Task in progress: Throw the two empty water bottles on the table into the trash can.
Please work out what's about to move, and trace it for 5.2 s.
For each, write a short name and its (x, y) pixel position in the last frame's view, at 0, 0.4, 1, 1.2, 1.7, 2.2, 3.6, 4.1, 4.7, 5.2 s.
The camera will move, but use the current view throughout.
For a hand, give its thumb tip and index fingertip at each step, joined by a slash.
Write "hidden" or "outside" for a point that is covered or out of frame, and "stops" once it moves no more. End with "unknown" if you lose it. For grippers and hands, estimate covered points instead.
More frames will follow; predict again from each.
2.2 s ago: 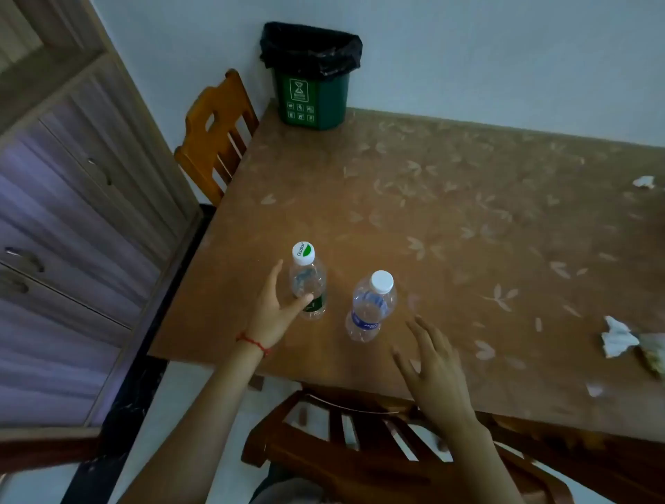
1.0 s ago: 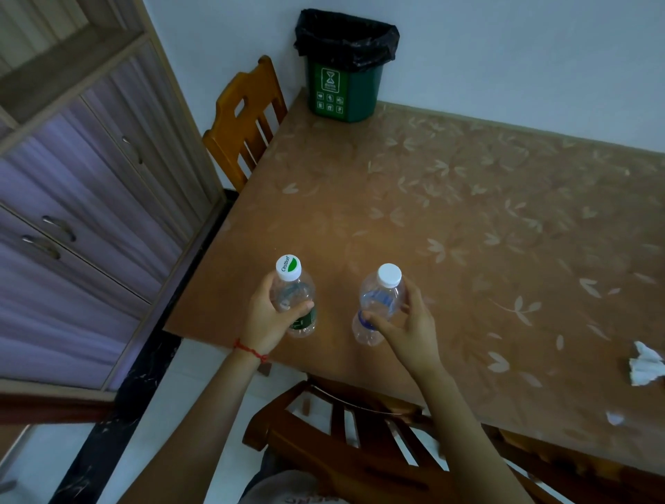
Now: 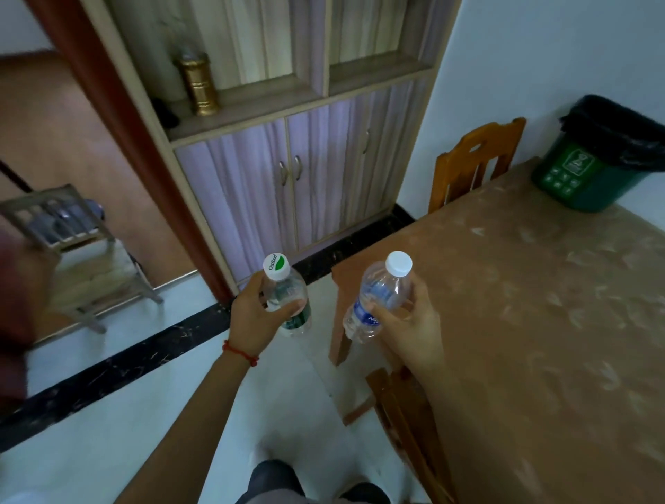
clear water bottle with green label: (286, 296) (167, 309) (184, 251) (212, 209) (280, 150) (327, 138) (457, 64) (484, 59) (531, 62) (552, 78)
clear water bottle with blue label: (377, 298) (262, 293) (258, 240) (278, 211) (322, 179) (352, 165) (479, 94) (502, 84) (542, 86) (566, 98)
left hand: (301, 301)/(279, 272) (179, 307)/(153, 282) (191, 243)/(172, 227) (221, 198)/(204, 188) (290, 144)/(288, 137) (332, 136)/(338, 127) (461, 58)/(466, 54) (489, 52)/(496, 51) (537, 50)/(550, 54) (561, 61)/(576, 71)
right hand: (369, 304)/(394, 271) (250, 295)/(278, 263) (250, 238)/(267, 217) (271, 206)/(285, 189) (315, 171)/(334, 161) (347, 156)/(367, 151) (478, 81)/(499, 80) (500, 67)/(523, 70) (542, 62)/(565, 70) (566, 76)/(590, 79)

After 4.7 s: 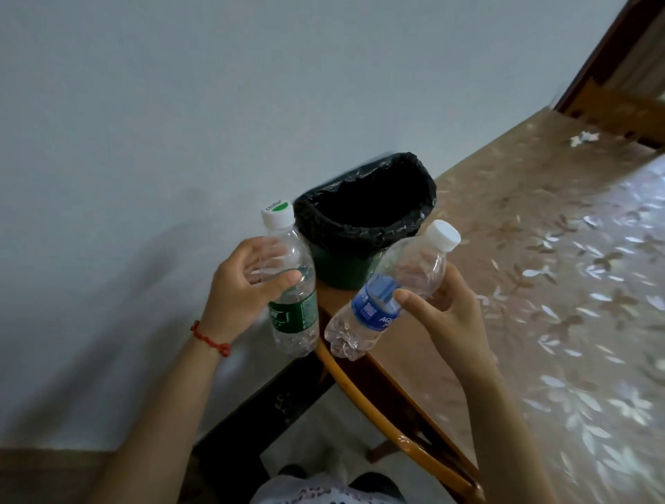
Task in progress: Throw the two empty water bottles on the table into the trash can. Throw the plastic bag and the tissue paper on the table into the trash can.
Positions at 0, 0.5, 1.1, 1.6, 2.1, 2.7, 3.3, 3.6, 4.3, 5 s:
clear water bottle with green label: (290, 284) (322, 260) (320, 250) (320, 251) (331, 229) (363, 165) (368, 174) (382, 214) stops
clear water bottle with blue label: (390, 291) (419, 264) (429, 190) (397, 176) (396, 195) stops
left hand: (305, 278)/(285, 243) (338, 240)/(324, 214) (325, 223)/(316, 200) (323, 222)/(315, 200) (332, 194)/(321, 178) (366, 117)/(348, 119) (381, 133)/(353, 135) (374, 149)/(350, 144) (403, 293)/(398, 264) (468, 345)/(472, 322)
right hand: (394, 293)/(408, 254) (428, 261)/(439, 229) (442, 158)/(443, 163) (401, 149)/(409, 154) (410, 172)/(419, 174) (404, 267)/(422, 244) (393, 275)/(409, 251) (392, 277)/(408, 251) (421, 309)/(440, 285) (506, 402)/(548, 402)

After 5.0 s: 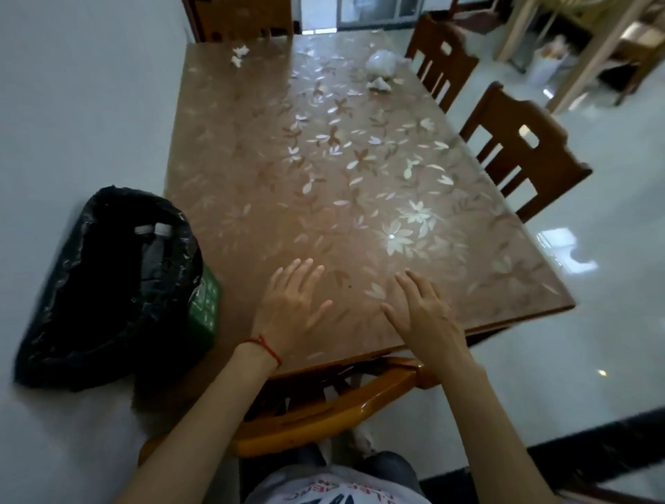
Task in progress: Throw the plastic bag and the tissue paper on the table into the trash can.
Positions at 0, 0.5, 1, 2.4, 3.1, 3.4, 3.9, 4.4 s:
left hand: (329, 296)/(314, 274) (483, 343)/(473, 313) outside/(647, 387) outside outside outside outside outside
right hand: (382, 305)/(397, 274) (555, 414)/(586, 405) outside outside outside outside outside outside

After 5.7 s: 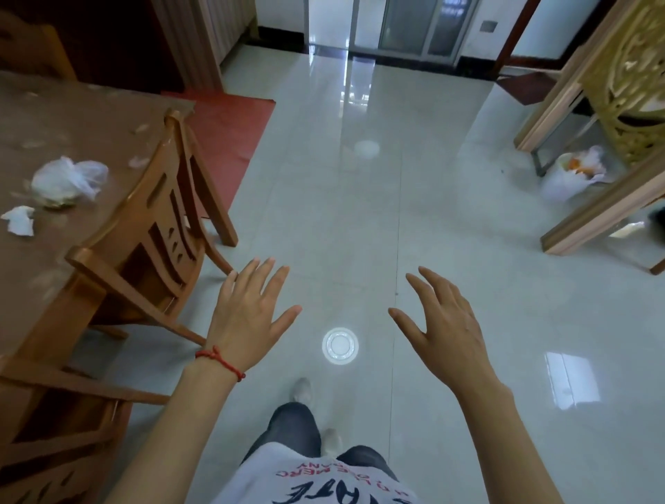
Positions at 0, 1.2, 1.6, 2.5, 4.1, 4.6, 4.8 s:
left hand: (301, 296)/(277, 280) (225, 130)/(205, 135) (189, 127)/(173, 155) (68, 155)/(47, 176) (27, 214)/(31, 216) unknown
right hand: (393, 308)/(409, 278) (270, 102)/(276, 100) (224, 101)/(218, 99) (96, 112)/(89, 112) unknown

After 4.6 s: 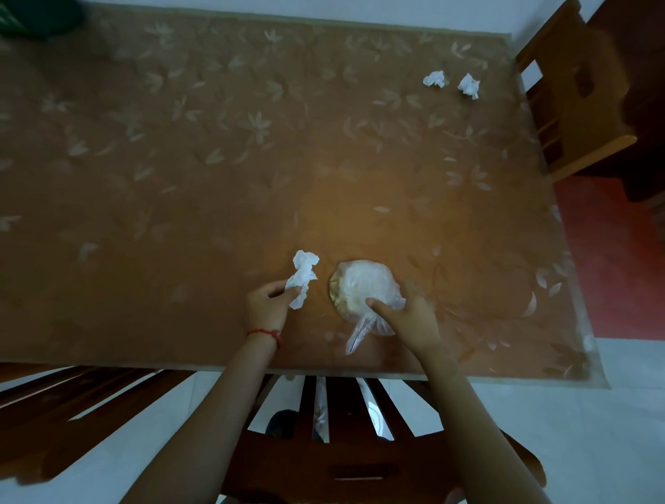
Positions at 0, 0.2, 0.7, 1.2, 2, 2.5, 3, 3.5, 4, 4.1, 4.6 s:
crumpled white tissue: (308, 277) (304, 281) (294, 291) (269, 296) (145, 394) outside outside outside outside outside outside
translucent filled plastic bag: (366, 295) (365, 294) (362, 294) (348, 295) (277, 315) (134, 441) outside outside outside outside outside
right hand: (367, 298)/(392, 278) (362, 299)/(390, 279) (363, 295)/(380, 303) (348, 293)/(363, 297) (272, 321)/(283, 314) (100, 480)/(127, 454) outside outside outside outside outside

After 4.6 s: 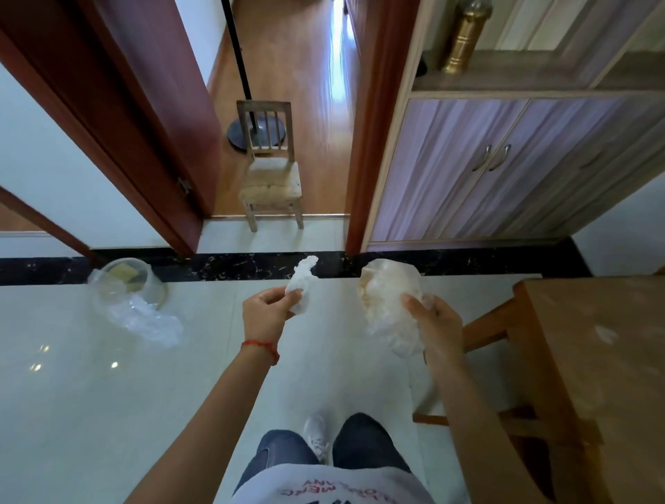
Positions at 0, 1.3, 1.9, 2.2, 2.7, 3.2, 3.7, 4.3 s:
crumpled white tissue: (301, 283) (433, 126) (487, 146) (510, 147) (595, 146) outside outside outside
translucent filled plastic bag: (394, 303) (471, 153) (505, 181) (528, 186) (634, 174) outside outside outside
left hand: (300, 290)/(297, 285) (429, 128)/(432, 126) (482, 146)/(486, 145) (505, 148)/(512, 146) (591, 146)/(595, 144) outside outside outside
right hand: (401, 295)/(410, 306) (481, 149)/(482, 155) (516, 182)/(514, 183) (542, 185)/(538, 193) (646, 175)/(636, 181) outside outside outside

